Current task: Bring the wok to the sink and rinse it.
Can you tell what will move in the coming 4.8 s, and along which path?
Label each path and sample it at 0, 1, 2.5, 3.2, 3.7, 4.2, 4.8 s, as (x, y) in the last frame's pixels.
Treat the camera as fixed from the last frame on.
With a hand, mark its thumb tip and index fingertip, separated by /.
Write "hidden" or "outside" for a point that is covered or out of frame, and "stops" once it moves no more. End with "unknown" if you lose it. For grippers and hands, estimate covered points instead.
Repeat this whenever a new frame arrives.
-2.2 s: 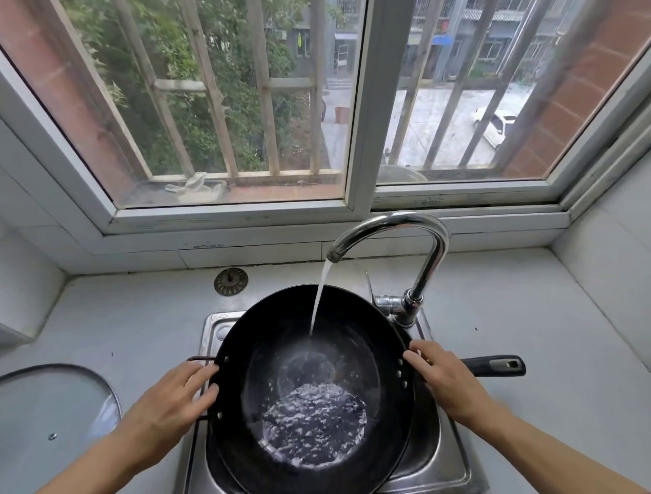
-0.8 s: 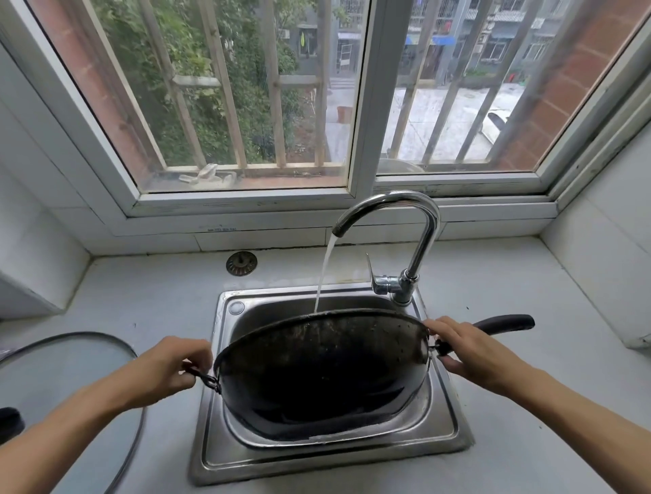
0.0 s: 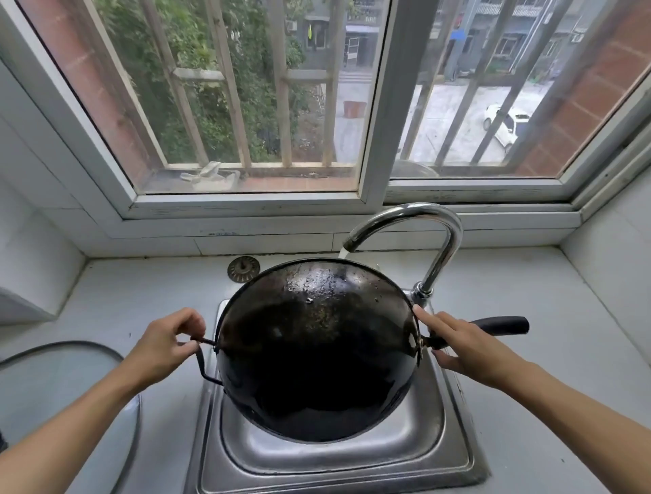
black wok with long handle: (317, 350) (316, 333) (315, 336) (286, 343) (310, 342) (351, 346) (350, 352)
left hand: (190, 347)/(200, 334) (198, 317)/(205, 318) (190, 315)/(201, 311) (155, 356)/(166, 348) (187, 326)/(195, 325) (234, 303)/(243, 302) (227, 320)/(238, 318)
right hand: (436, 350)/(415, 305) (423, 339)/(409, 293) (424, 350)/(410, 297) (401, 321)/(374, 276) (422, 342)/(399, 291) (455, 375)/(440, 320) (459, 371)/(455, 318)

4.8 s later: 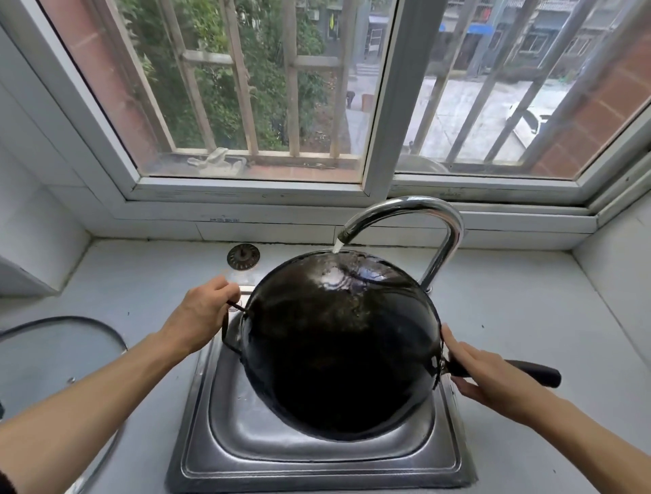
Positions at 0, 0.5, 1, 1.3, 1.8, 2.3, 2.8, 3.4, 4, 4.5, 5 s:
black wok with long handle: (341, 344) (315, 358) (304, 403) (299, 387) (304, 392) (306, 392) (306, 392) (310, 380) (311, 377) (308, 392) (307, 390)
left hand: (220, 305)/(231, 303) (175, 319)/(184, 322) (151, 352)/(163, 367) (146, 350)/(162, 358) (165, 376)/(181, 380) (168, 395)/(186, 377) (184, 392)/(209, 341) (187, 375)/(213, 319) (192, 374)/(217, 320) (187, 390)/(222, 341) (201, 387)/(243, 314)
right hand: (451, 372)/(450, 317) (437, 378)/(431, 320) (441, 400)/(417, 347) (429, 388)/(408, 351) (427, 389)/(418, 375) (422, 396)/(419, 377) (409, 367)/(407, 343) (365, 304)/(370, 271) (367, 290)/(381, 258) (430, 397)/(407, 355) (434, 397)/(410, 352)

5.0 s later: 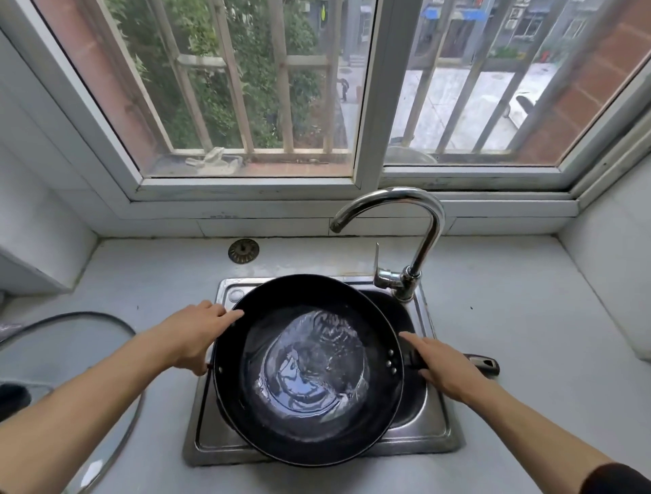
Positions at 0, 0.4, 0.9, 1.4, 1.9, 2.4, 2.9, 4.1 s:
black wok with long handle: (307, 370) (308, 369) (314, 380) (327, 394) (326, 384) (321, 386) (308, 394) outside
left hand: (209, 370)/(245, 303) (180, 357)/(212, 345) (186, 356)/(205, 363) (195, 366)/(226, 366) (179, 373)/(211, 368) (157, 374)/(193, 373) (137, 394)/(218, 332) (198, 462)/(266, 402)
right hand: (424, 373)/(402, 333) (417, 369)/(400, 343) (431, 377)/(410, 351) (449, 368)/(422, 358) (448, 358)/(426, 348) (449, 367)/(425, 349) (449, 361)/(422, 338) outside

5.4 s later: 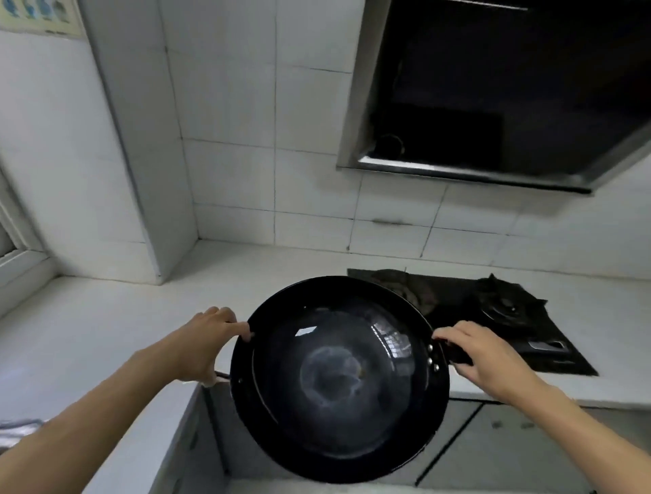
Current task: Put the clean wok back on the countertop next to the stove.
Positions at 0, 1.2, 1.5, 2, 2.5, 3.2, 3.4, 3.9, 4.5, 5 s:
black wok with long handle: (340, 379) outside outside outside outside (639, 316) (626, 312) (612, 309) (612, 311) (615, 304)
left hand: (215, 379)/(251, 337) (589, 357)/(630, 346) (609, 336)/(647, 327) (619, 322)/(644, 315) (605, 305)/(621, 294) (569, 303)/(577, 290) (565, 299)/(570, 287) (555, 297)/(558, 285) (553, 296)/(557, 283) (607, 306)/(602, 300)
right hand: (452, 370)/(432, 342) outside outside outside outside outside outside outside outside outside

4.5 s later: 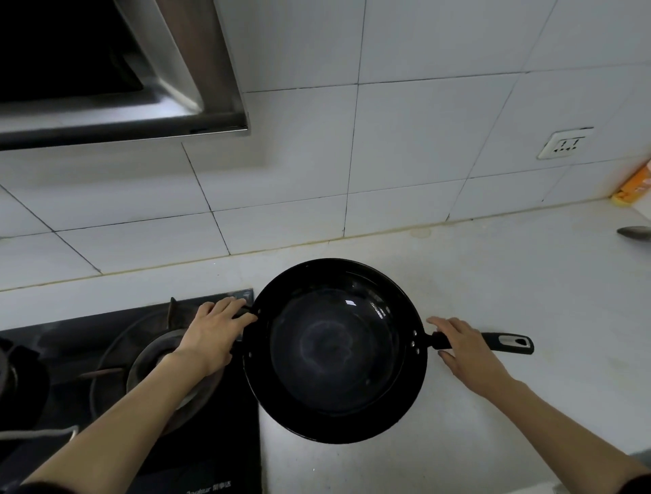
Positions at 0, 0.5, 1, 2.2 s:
black wok with long handle: (335, 350) (332, 345) (345, 345) (318, 367)
left hand: (229, 349)/(256, 311) (298, 366)/(306, 344) (342, 406)/(339, 383) (264, 421)/(266, 411)
right hand: (442, 357)/(429, 328) (442, 397)/(437, 382) (417, 457)/(417, 430) outside/(351, 490)

